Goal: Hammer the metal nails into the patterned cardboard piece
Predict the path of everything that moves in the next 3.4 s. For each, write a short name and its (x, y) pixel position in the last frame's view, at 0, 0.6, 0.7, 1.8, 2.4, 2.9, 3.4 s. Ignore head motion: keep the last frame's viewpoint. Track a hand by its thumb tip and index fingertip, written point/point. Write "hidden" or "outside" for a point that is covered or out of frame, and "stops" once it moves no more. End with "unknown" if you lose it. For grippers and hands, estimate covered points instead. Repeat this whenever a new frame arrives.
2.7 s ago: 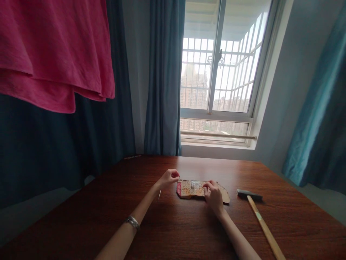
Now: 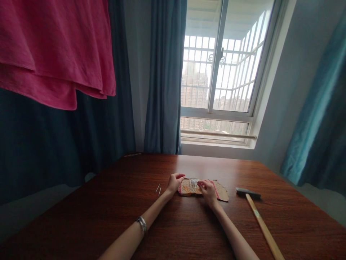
left hand: (184, 177)/(185, 176) (185, 179)/(186, 177) (185, 179)/(186, 177) (196, 184)/(195, 182) stops

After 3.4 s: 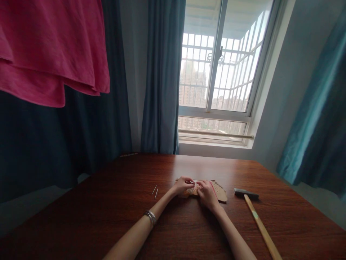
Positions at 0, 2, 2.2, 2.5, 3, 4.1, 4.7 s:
wooden-handled hammer: (256, 217) hidden (235, 201) (212, 199) (209, 195) (206, 199) (209, 194)

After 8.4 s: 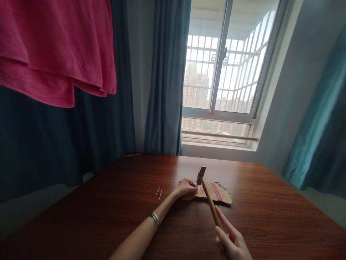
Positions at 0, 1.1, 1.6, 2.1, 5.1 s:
wooden-handled hammer: (211, 204) (213, 201) (210, 202) (211, 203) (260, 219)
right hand: (218, 224)/(217, 209) (219, 223)/(218, 208) (216, 223)/(215, 208) (217, 224)/(215, 208) (275, 236)/(274, 230)

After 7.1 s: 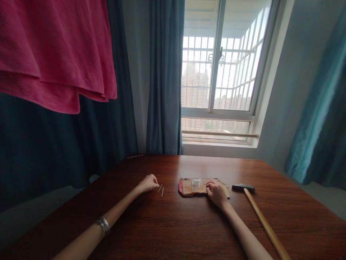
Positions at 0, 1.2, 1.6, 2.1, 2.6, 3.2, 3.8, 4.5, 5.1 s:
thin metal nail: (160, 188) (168, 178) (190, 176) (201, 180) (201, 181) (202, 181) (199, 184) stops
left hand: (158, 186)/(157, 187) (167, 177)/(168, 178) (190, 177)/(189, 179) (201, 181)/(201, 183) (202, 180)/(202, 182) (188, 166)/(189, 168) (189, 171)/(191, 173) (197, 179)/(197, 178) (198, 184)/(199, 182)
right hand: (209, 187)/(206, 189) (211, 183)/(207, 181) (202, 183)/(200, 182) (201, 183)/(199, 184) (203, 182)/(201, 182) (202, 182)/(201, 183) (200, 184)/(199, 183) stops

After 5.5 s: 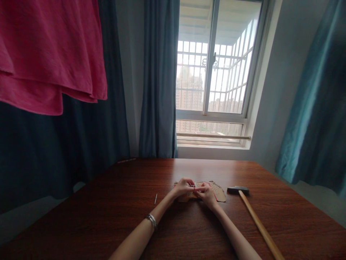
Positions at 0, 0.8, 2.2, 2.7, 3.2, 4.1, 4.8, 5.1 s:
wooden-handled hammer: (253, 214) (253, 214) hidden (255, 212) (228, 203) (210, 201) (209, 202) (209, 199)

